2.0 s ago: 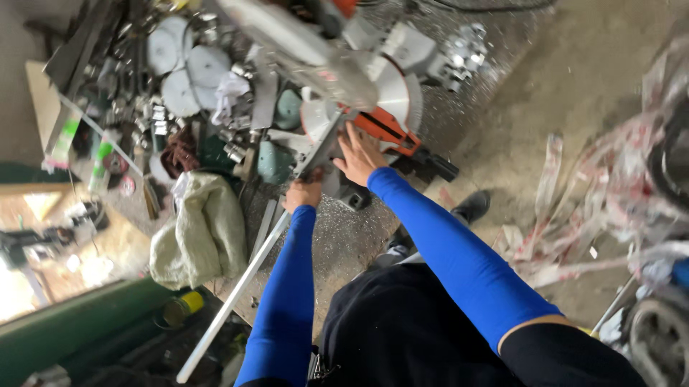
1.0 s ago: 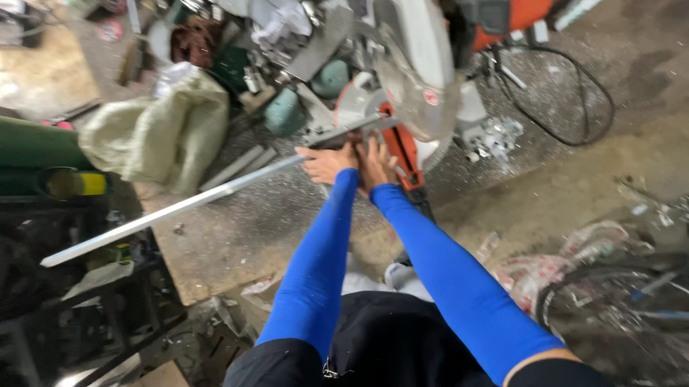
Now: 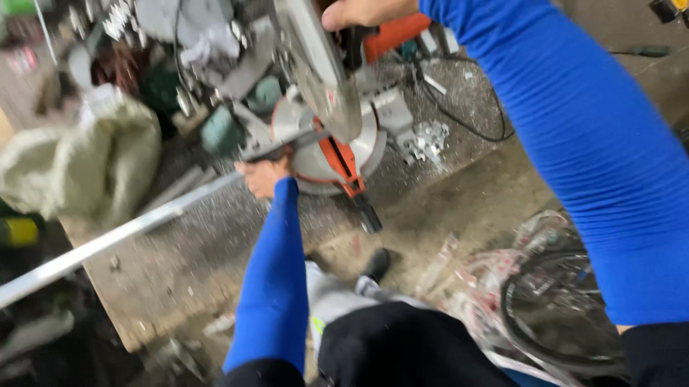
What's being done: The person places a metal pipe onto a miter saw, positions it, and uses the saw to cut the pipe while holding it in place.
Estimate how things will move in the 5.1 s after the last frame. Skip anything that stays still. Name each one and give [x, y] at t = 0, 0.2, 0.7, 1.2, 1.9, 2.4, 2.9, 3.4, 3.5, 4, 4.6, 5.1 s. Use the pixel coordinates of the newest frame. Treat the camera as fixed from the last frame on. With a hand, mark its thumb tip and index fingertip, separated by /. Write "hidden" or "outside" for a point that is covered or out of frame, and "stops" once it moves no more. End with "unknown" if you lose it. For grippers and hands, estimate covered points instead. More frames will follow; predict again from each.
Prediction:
long silver square metal pipe: [162, 214] [146, 231] [155, 226] [156, 237] [162, 232] [164, 231] [163, 231] [163, 231] [163, 230] [164, 229] [168, 226] [172, 223]
orange and silver miter saw head: [329, 32] [327, 31] [341, 41] [370, 81] [377, 94] [372, 101] [371, 107] [369, 108] [370, 108] [372, 110] stops
left hand: [289, 147]/[232, 166] [283, 152]/[226, 175] [292, 154]/[238, 176] [294, 151]/[239, 177] [296, 149]/[241, 176] stops

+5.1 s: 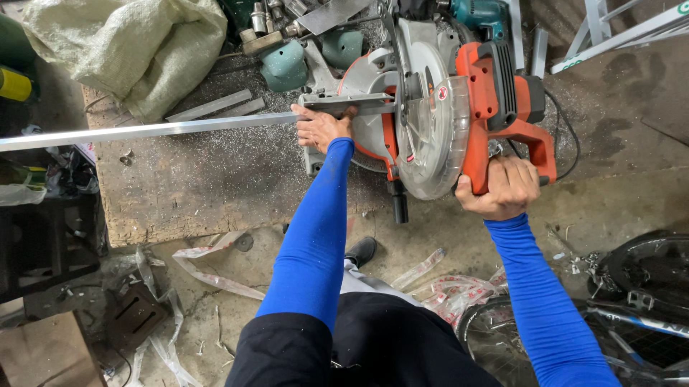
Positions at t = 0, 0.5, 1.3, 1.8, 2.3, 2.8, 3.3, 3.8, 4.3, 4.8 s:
long silver square metal pipe: [191, 127] [190, 126] [167, 129] [182, 139] [174, 143] [173, 146] [170, 148] [165, 147] [158, 149] [178, 134]
orange and silver miter saw head: [465, 118] [462, 120] [459, 125] [469, 127] [457, 139] [451, 136] [446, 132] [459, 109] [459, 48] [496, 47]
left hand: [355, 109]/[288, 108] [356, 110]/[288, 108] [353, 109]/[286, 107] [317, 130]/[277, 119] [319, 144]/[300, 129] [315, 142]/[295, 132] [313, 143]/[294, 133] [310, 142]/[290, 132] [303, 139]/[282, 125] [319, 137]/[300, 122]
right hand: [463, 174]/[491, 165] [461, 177]/[489, 166] [460, 182]/[487, 163] [465, 181]/[492, 163] [457, 181]/[482, 168] [450, 178]/[476, 165] [446, 171]/[473, 158] [472, 142]/[495, 129] [542, 41]/[552, 17] [602, 97]/[616, 83]

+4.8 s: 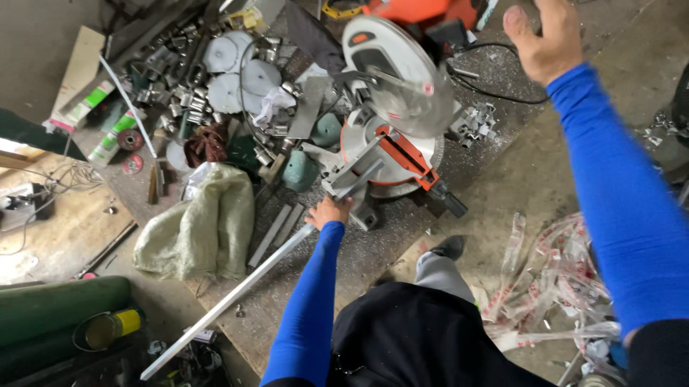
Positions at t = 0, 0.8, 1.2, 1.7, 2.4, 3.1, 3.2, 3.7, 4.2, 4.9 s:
long silver square metal pipe: [264, 270] [288, 254] [285, 262] [285, 259] [288, 254] [297, 252] stops
small silver metal offcut: hidden [405, 136] [487, 142] hidden hidden hidden hidden hidden hidden hidden
left hand: [352, 200]/[332, 200] [362, 202]/[343, 203] [358, 204]/[341, 203] [356, 210]/[336, 204] [353, 201]/[342, 211] [359, 193]/[342, 201] [360, 191]/[341, 198] [361, 190]/[339, 199] stops
right hand: [509, 27]/[514, 7] [409, 140]/[420, 130] [476, 134]/[482, 132] [469, 177]/[471, 175] [389, 183]/[390, 163] [389, 176]/[393, 154] stops

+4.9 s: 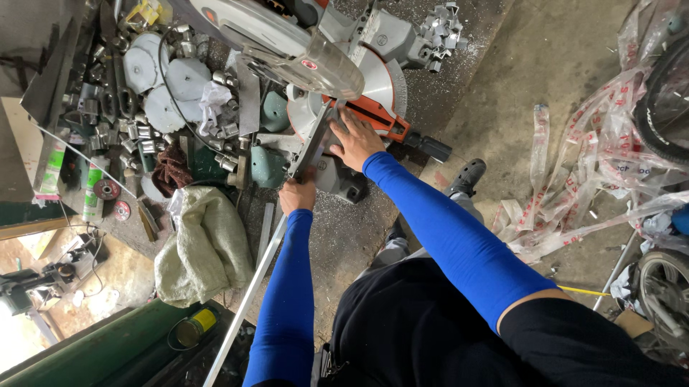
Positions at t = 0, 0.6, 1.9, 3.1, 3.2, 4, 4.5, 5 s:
long silver square metal pipe: [269, 253] [268, 256] [265, 263] [264, 271] stops
orange and silver miter saw head: [289, 38] [289, 38] [289, 38] [289, 38] [279, 13] [321, 25] [343, 32] [359, 25]
left hand: [311, 165]/[300, 183] [312, 167]/[299, 182] [318, 155]/[288, 199] [321, 152]/[294, 193] [320, 152]/[293, 194] [320, 151]/[293, 193] [323, 147]/[296, 190] [321, 145]/[296, 190]
right hand: [333, 147]/[332, 119] [334, 147]/[333, 120] [340, 170]/[320, 145] unknown

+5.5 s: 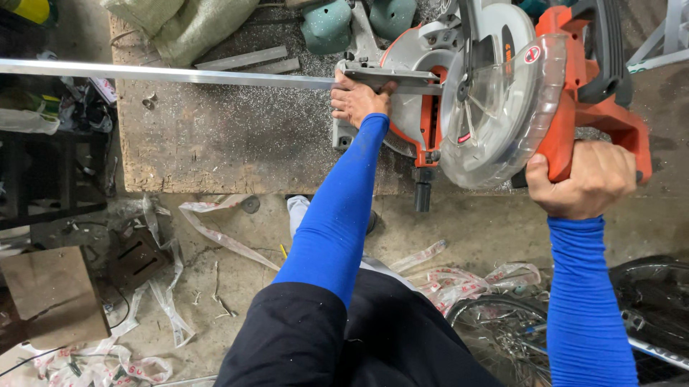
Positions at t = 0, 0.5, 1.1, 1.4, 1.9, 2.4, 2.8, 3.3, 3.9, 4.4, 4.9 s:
long silver square metal pipe: [210, 77] [210, 78] [202, 72] [208, 72] [211, 71] [213, 72] [213, 72] [213, 71] [207, 72] [229, 79] [199, 83]
orange and silver miter saw head: [544, 102] [536, 103] [523, 104] [517, 101] [511, 105] [507, 107] [503, 110] [497, 113] [494, 121] [500, 122] [484, 126]
left hand: [395, 84]/[331, 73] [396, 84]/[331, 73] [391, 83]/[331, 71] [386, 83]/[328, 69] [387, 82]/[326, 68] [387, 82]/[329, 70] [388, 83]/[328, 70] [387, 83]/[328, 70] [384, 82]/[325, 69] [353, 99]/[308, 81] [343, 115]/[324, 89]
right hand: [540, 159]/[569, 162] [526, 166]/[554, 166] [522, 165]/[552, 172] [527, 168]/[554, 173] [525, 171]/[552, 170] [521, 174]/[548, 174] [517, 176]/[545, 176] [512, 179]/[540, 178] [508, 183]/[534, 179] [509, 183]/[537, 171] [485, 178]/[519, 162]

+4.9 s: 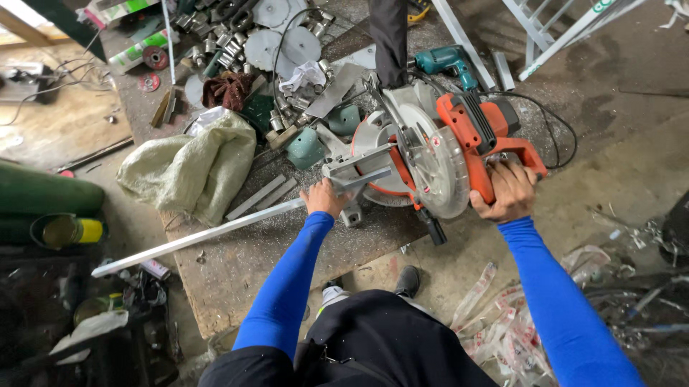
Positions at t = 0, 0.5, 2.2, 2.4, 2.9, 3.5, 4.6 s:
long silver square metal pipe: [242, 221] [236, 224] [229, 220] [236, 215] [266, 206] [255, 220] [264, 220]
orange and silver miter saw head: [454, 154] [451, 147] [441, 77] stops
right hand: [471, 189]/[490, 166] [462, 183]/[481, 162] [553, 86]/[564, 76] [489, 150]/[491, 152] [413, 156]/[424, 147] [493, 183]/[502, 183] [370, 191]/[385, 172]

